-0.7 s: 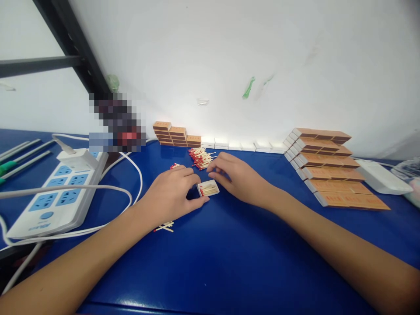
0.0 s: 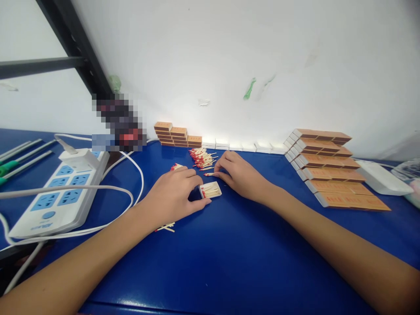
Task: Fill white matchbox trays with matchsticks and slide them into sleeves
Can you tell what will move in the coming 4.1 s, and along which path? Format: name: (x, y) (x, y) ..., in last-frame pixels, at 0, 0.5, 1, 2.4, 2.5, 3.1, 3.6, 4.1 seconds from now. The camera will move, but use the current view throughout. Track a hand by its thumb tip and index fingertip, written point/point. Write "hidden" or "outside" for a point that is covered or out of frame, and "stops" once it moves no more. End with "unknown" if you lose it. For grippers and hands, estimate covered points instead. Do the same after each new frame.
small bunch of red-tipped matchsticks: (211, 174) (213, 176) (213, 176) (208, 184) (208, 185) (209, 185) (209, 186) hidden
right hand: (215, 172)/(217, 174) (218, 175)/(220, 178) (217, 178)/(218, 180) (216, 178)/(219, 182) (215, 181)/(216, 187) (216, 183)/(215, 188) (215, 183)/(216, 186) (216, 173)/(209, 170)

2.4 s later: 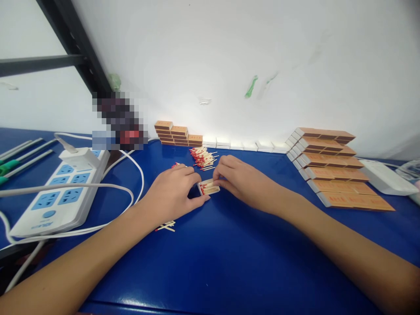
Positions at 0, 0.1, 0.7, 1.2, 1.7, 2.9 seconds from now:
right hand: (217, 177)/(220, 182) (216, 181)/(217, 186) (217, 182)/(216, 187) (216, 182)/(217, 185) (217, 172)/(210, 169) (216, 171)/(210, 168)

